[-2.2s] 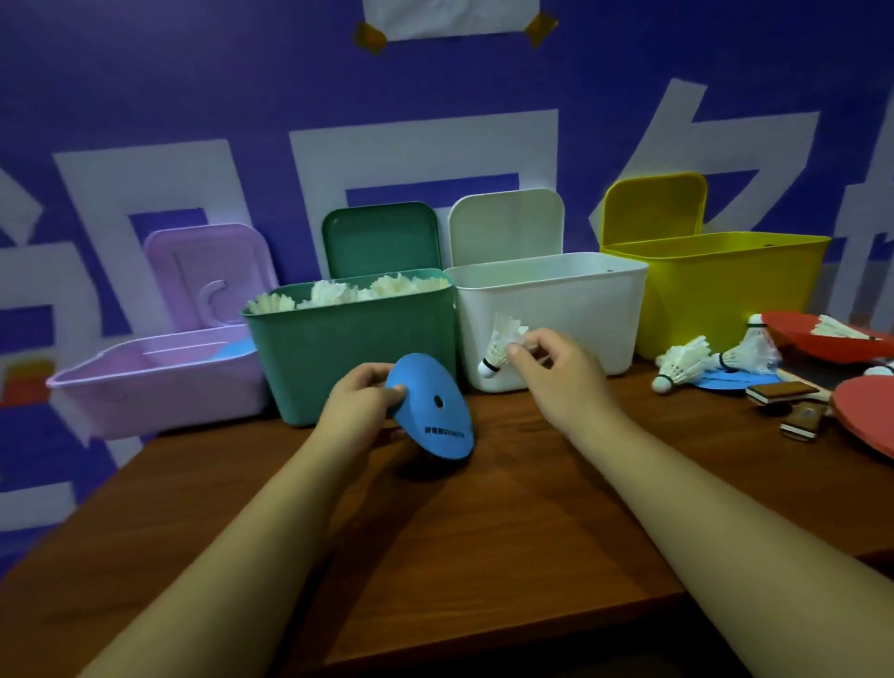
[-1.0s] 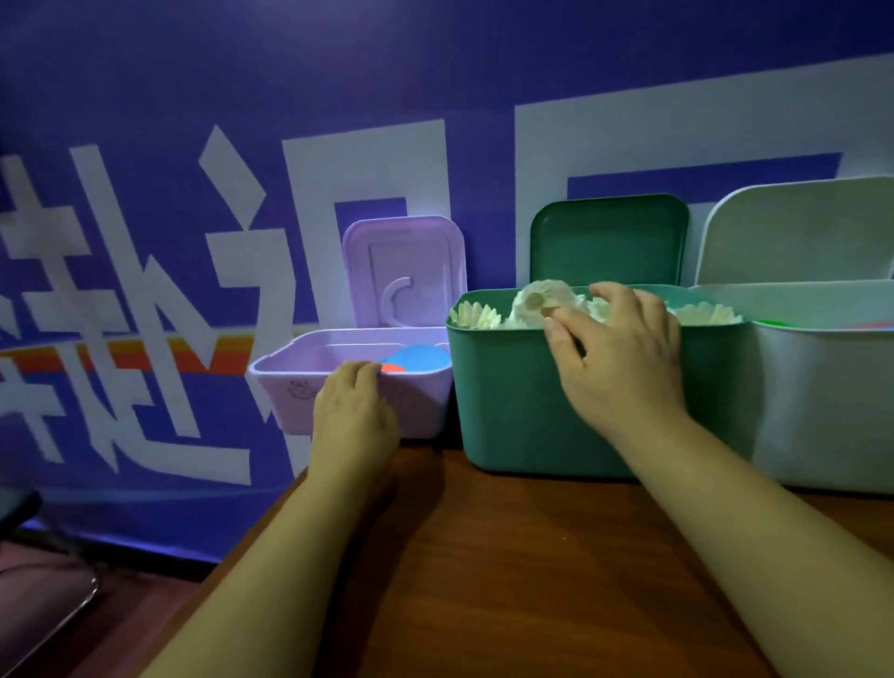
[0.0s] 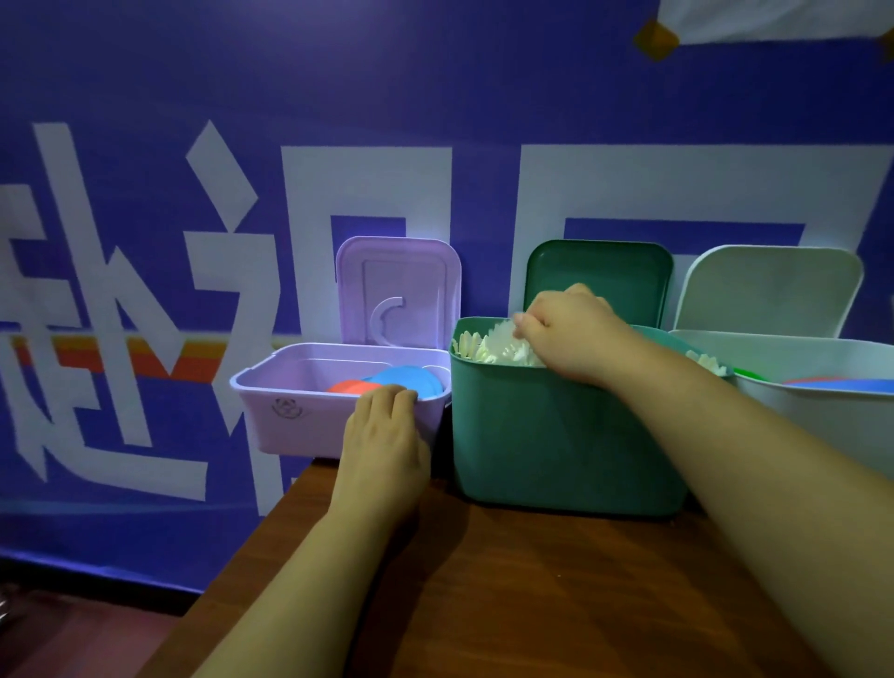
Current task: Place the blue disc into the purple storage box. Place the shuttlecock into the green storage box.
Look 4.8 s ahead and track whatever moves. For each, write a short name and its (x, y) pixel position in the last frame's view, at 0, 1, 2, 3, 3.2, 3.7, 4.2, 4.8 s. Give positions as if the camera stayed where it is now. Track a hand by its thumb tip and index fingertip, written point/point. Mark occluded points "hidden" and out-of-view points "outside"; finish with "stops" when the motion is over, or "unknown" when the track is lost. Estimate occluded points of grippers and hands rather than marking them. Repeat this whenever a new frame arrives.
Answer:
white feather shuttlecock: outside outside outside outside outside (797, 320) (526, 318) (529, 344)
white feather shuttlecock: hidden hidden hidden outside outside outside (694, 306) (631, 336)
left hand: (413, 436)/(413, 402) (598, 499)/(620, 498) outside outside outside (837, 346)/(809, 352) (538, 319)/(509, 342) (526, 337)/(531, 329)
right hand: (520, 311)/(530, 340) (782, 428)/(746, 449) outside outside outside outside (727, 312)/(722, 303) (663, 330)/(643, 324)

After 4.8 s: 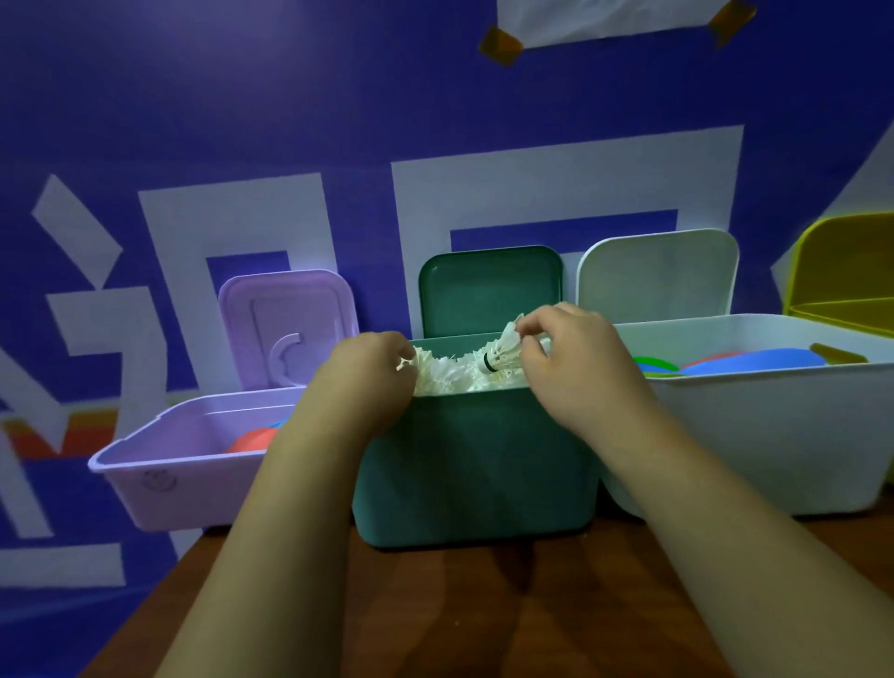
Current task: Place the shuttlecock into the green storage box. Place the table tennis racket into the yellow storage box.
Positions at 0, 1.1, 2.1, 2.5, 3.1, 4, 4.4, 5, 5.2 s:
left hand: (401, 365)/(411, 354) (419, 342)/(421, 341) outside outside outside outside outside outside outside
right hand: (532, 339)/(516, 335) (544, 333)/(525, 328) outside outside outside outside unknown

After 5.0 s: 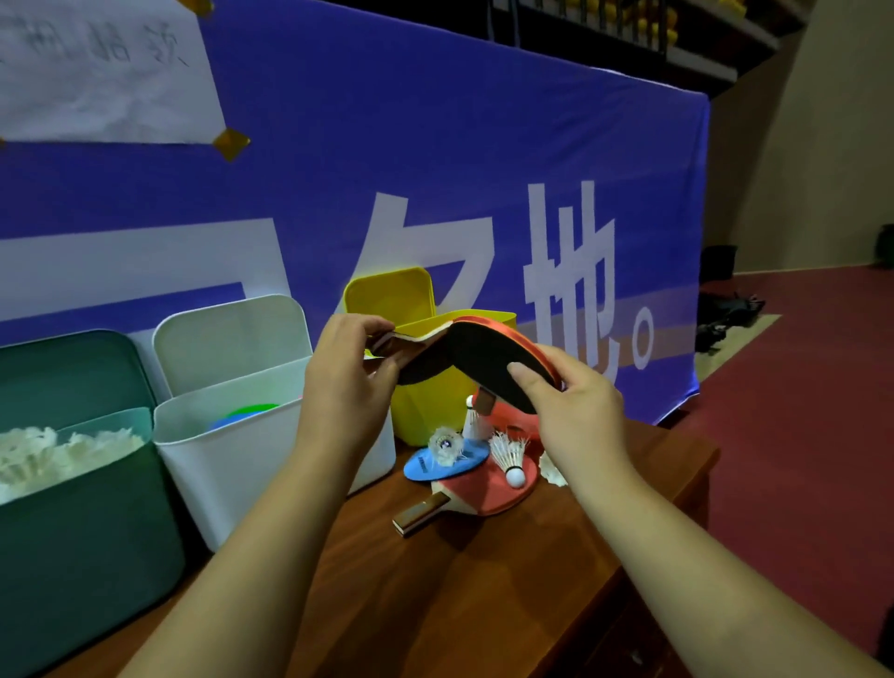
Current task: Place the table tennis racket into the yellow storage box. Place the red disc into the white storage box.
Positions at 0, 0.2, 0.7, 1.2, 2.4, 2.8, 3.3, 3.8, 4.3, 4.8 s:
red and black table tennis racket: (426, 351) (436, 303) hidden hidden hidden hidden hidden hidden hidden hidden
red and black table tennis racket: (501, 363) (487, 320) (484, 333) (466, 300) hidden hidden hidden hidden hidden hidden
red cone-shaped disc: (514, 418) (514, 418) (514, 418) (514, 418) (504, 403) (512, 403) (515, 401) (515, 401) (515, 401) (526, 392)
white feather shuttlecock: (552, 470) (552, 470) (552, 470) (552, 470) (552, 470) (552, 470) (550, 463) (540, 432) (534, 426) (472, 379)
left hand: (399, 355)/(390, 327) (393, 325)/(396, 302) (423, 362)/(422, 347) (429, 386)/(419, 332) (462, 408)/(481, 395) (482, 427)/(490, 423) (480, 408)/(480, 410) (490, 407)/(486, 407) (525, 417)/(521, 415) (450, 371)/(455, 378)
right hand: (522, 363)/(522, 344) (516, 349)/(517, 333) (523, 352)/(523, 339) (510, 309)/(513, 295) (559, 388)/(537, 389) (566, 418)/(552, 424) (559, 449)/(544, 444) (547, 423)/(537, 420) (541, 415)/(533, 412) (544, 402)/(543, 394)

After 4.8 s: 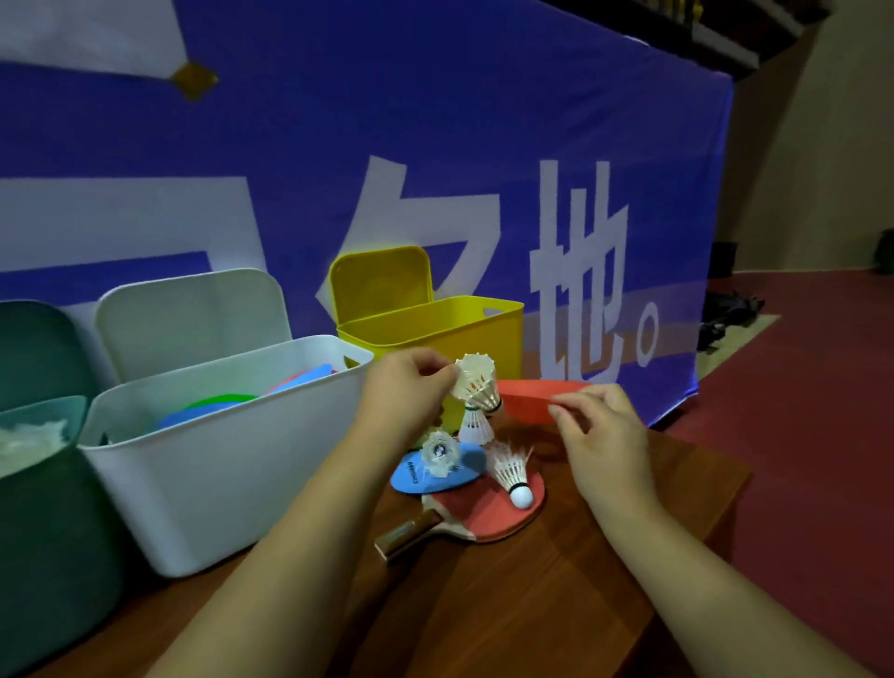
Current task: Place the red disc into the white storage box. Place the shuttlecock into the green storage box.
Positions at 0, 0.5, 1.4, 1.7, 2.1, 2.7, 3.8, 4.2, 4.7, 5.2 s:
red cone-shaped disc: (542, 400) (301, 316) (87, 407) (133, 361) (177, 422) (184, 420) stops
white feather shuttlecock: (476, 382) (87, 381) outside outside outside outside outside outside hidden hidden
left hand: (450, 369)/(455, 379) (43, 382)/(59, 383) outside outside outside outside outside (83, 434)/(119, 440) (399, 491)/(404, 462) (426, 470)/(420, 442)
right hand: (559, 411)/(558, 401) (370, 374)/(360, 362) (144, 384)/(147, 380) (171, 372)/(177, 369) (207, 381)/(221, 392) (187, 375)/(188, 391) (170, 378)/(168, 395) (256, 413)/(250, 430) (522, 466)/(507, 446) (509, 489)/(511, 438)

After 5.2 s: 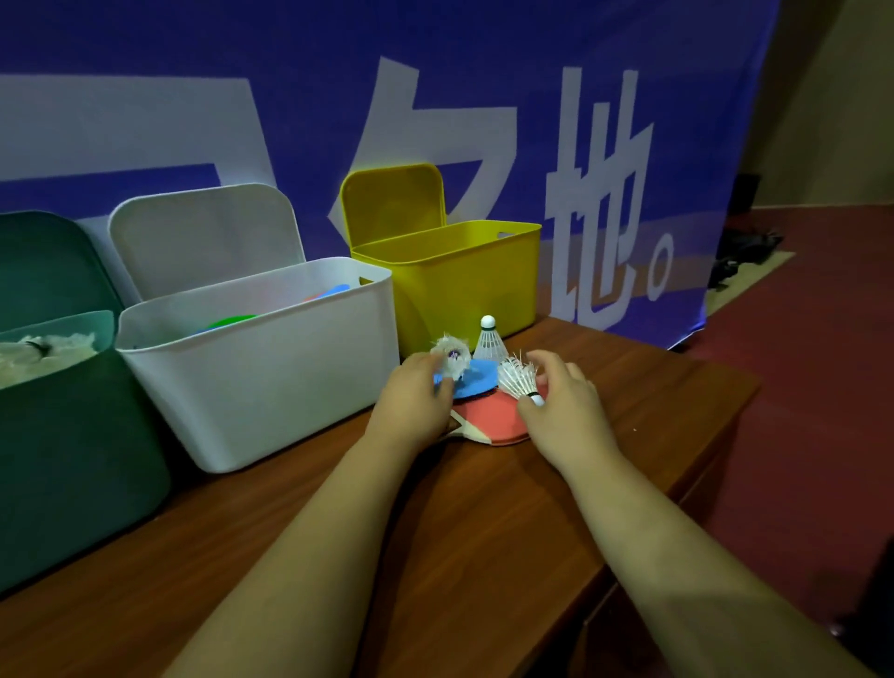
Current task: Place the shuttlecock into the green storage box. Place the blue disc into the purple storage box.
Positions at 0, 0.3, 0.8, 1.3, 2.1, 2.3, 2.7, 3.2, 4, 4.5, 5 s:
white feather shuttlecock: (451, 356) (441, 333) (138, 306) outside outside hidden hidden hidden hidden hidden hidden
frayed white shuttlecock: (521, 380) (504, 375) (298, 350) outside outside outside hidden hidden hidden hidden hidden
blue flat disc: (472, 379) (472, 379) (472, 379) (472, 379) (472, 379) (472, 379) (472, 379) (472, 379) (472, 379) (451, 376) (451, 379)
left hand: (448, 382)/(440, 358) (439, 333)/(427, 337) (117, 308)/(107, 319) outside outside outside outside (374, 395)/(379, 395) (431, 408)/(433, 410) (430, 405)/(432, 384) (416, 409)/(425, 383)
right hand: (527, 399)/(531, 352) (522, 393)/(533, 350) (307, 363)/(328, 335) outside outside outside (179, 326)/(174, 340) (476, 350)/(475, 355) (491, 374)/(491, 368) (478, 349)/(473, 336) (463, 349)/(457, 332)

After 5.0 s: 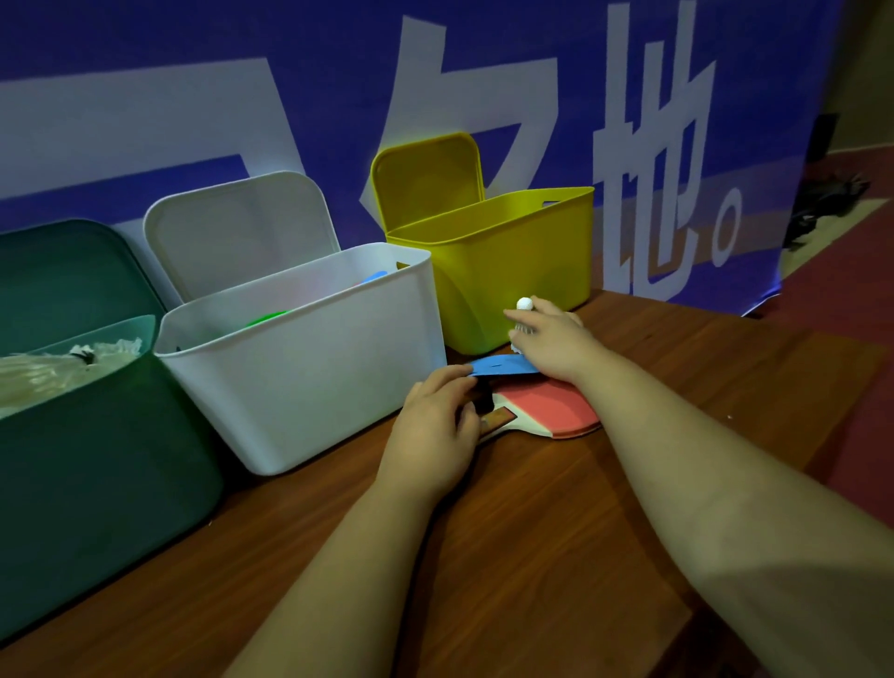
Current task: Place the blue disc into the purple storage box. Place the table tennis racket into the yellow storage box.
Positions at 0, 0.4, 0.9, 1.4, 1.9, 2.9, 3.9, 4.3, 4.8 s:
red and black table tennis racket: (542, 408) (542, 408) (542, 408) (542, 408) (542, 408) (542, 408) (542, 408) (537, 378) (551, 245)
white plastic shuttlecock: (524, 319) (532, 307) (477, 298) (129, 294) (70, 321) (118, 340) stops
blue flat disc: (503, 366) (485, 360) (314, 409) outside outside outside hidden hidden hidden
left hand: (467, 401)/(474, 372) (447, 390)/(451, 364) (258, 386)/(251, 347) outside outside outside (492, 465)/(441, 428) (479, 407)/(465, 410) (473, 300)/(448, 306)
right hand: (514, 333)/(506, 314) (563, 314)/(541, 273) (476, 322)/(494, 314) (80, 333)/(120, 294) outside/(48, 312) outside (538, 373)/(542, 362) (575, 373)/(619, 346) (594, 239)/(620, 230)

